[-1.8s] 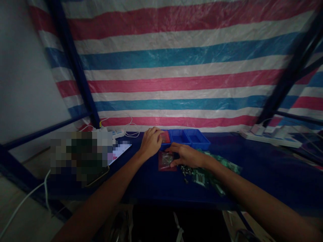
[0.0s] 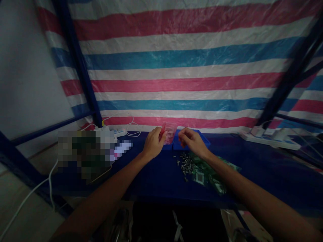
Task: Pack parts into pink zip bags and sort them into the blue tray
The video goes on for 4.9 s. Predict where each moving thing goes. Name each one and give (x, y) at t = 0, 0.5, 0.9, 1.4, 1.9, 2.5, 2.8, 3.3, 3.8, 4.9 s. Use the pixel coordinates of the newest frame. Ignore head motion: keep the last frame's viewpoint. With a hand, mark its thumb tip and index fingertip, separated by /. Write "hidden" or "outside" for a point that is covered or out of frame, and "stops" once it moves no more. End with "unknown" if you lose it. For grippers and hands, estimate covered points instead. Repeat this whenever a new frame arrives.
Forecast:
pink zip bag with parts: (169, 133) (173, 137) (172, 142) (172, 137) (173, 140) (173, 137) (173, 138) (173, 142) (175, 139) (175, 139)
left hand: (166, 132)/(163, 137) (170, 137)/(170, 137) (172, 141)/(170, 133) (172, 137)/(168, 136) (173, 142)/(169, 133) (168, 134)/(167, 128) (169, 135)/(168, 133) (167, 133)/(166, 132) (166, 136)/(175, 135) (173, 136)/(172, 141)
right hand: (178, 133)/(180, 137) (178, 134)/(179, 129) (177, 138)/(174, 136) (178, 135)/(178, 133) (177, 138)/(178, 138) (177, 137)/(180, 136) (179, 136)/(180, 137) (179, 135)/(179, 135) (181, 132)/(183, 131) (178, 134)/(181, 137)

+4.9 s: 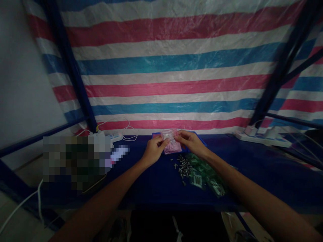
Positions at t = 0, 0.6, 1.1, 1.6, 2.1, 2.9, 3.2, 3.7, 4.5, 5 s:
pink zip bag with parts: (171, 142) (170, 131) (172, 137) (167, 136) (172, 136) (173, 137) (169, 137) (169, 139) (169, 140) (170, 137)
left hand: (169, 139)/(169, 144) (164, 136)/(171, 137) (164, 140)/(169, 132) (164, 136)/(160, 144) (165, 136)/(166, 141) (166, 142)/(169, 134) (167, 139)/(167, 136) (166, 136)/(164, 140) (168, 137)/(165, 138) (167, 137)/(165, 138)
right hand: (174, 137)/(177, 140) (181, 130)/(181, 135) (176, 134)/(181, 140) (179, 132)/(176, 135) (177, 137)/(177, 133) (177, 135)/(178, 127) (178, 132)/(177, 136) (175, 136)/(177, 140) stops

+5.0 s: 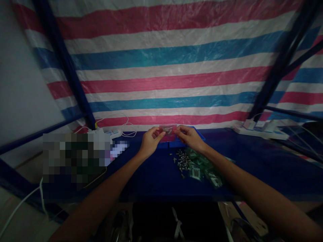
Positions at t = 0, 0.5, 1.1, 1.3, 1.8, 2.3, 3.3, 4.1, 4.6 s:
pink zip bag with parts: (169, 132) (161, 132) (159, 134) (159, 135) stops
left hand: (166, 133)/(163, 133) (159, 130)/(154, 122) (155, 129)/(157, 129) (154, 129)/(158, 129) (157, 134)/(159, 130) (155, 135)/(158, 131) (160, 137)/(165, 135) (162, 136)/(164, 138) (164, 135)/(163, 139)
right hand: (173, 131)/(176, 135) (174, 131)/(174, 131) (174, 131)/(174, 132) (173, 131)/(173, 132) (173, 131)/(173, 131) (173, 131)/(172, 132) (173, 133)/(171, 134) (170, 141)/(171, 146) (172, 154)/(171, 154)

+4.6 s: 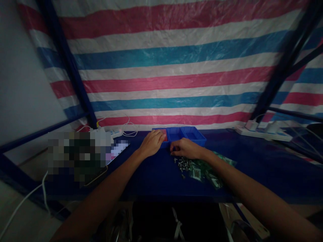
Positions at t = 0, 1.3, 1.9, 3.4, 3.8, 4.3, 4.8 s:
small metal screw: (171, 153) (179, 129) (182, 126) hidden hidden hidden hidden
left hand: (165, 135)/(164, 139) (165, 135)/(164, 139) (166, 136)/(166, 139) (169, 143)/(172, 137) (169, 143)/(172, 137) (167, 142)/(168, 138) (167, 142)/(168, 138)
right hand: (173, 154)/(172, 153) (179, 129)/(179, 132) (180, 124)/(181, 132) (184, 130)/(184, 131) (184, 128)/(184, 130) (180, 130)/(180, 131) (180, 131)/(179, 131)

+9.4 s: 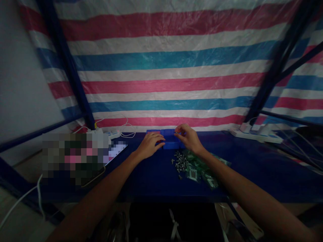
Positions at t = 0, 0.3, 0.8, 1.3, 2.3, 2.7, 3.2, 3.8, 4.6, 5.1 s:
small metal screw: (175, 132) (174, 133) (176, 128) (177, 130) (175, 127) (176, 132) (174, 132) (180, 128) (178, 129) (173, 130)
right hand: (175, 133)/(176, 132) (175, 133)/(176, 132) (178, 127)/(176, 129) (175, 131)/(178, 129) (178, 128)/(176, 129) (176, 132)/(177, 129) (173, 133)/(175, 131) (182, 126)/(179, 131) (180, 127)/(176, 130) (174, 134)/(173, 131)

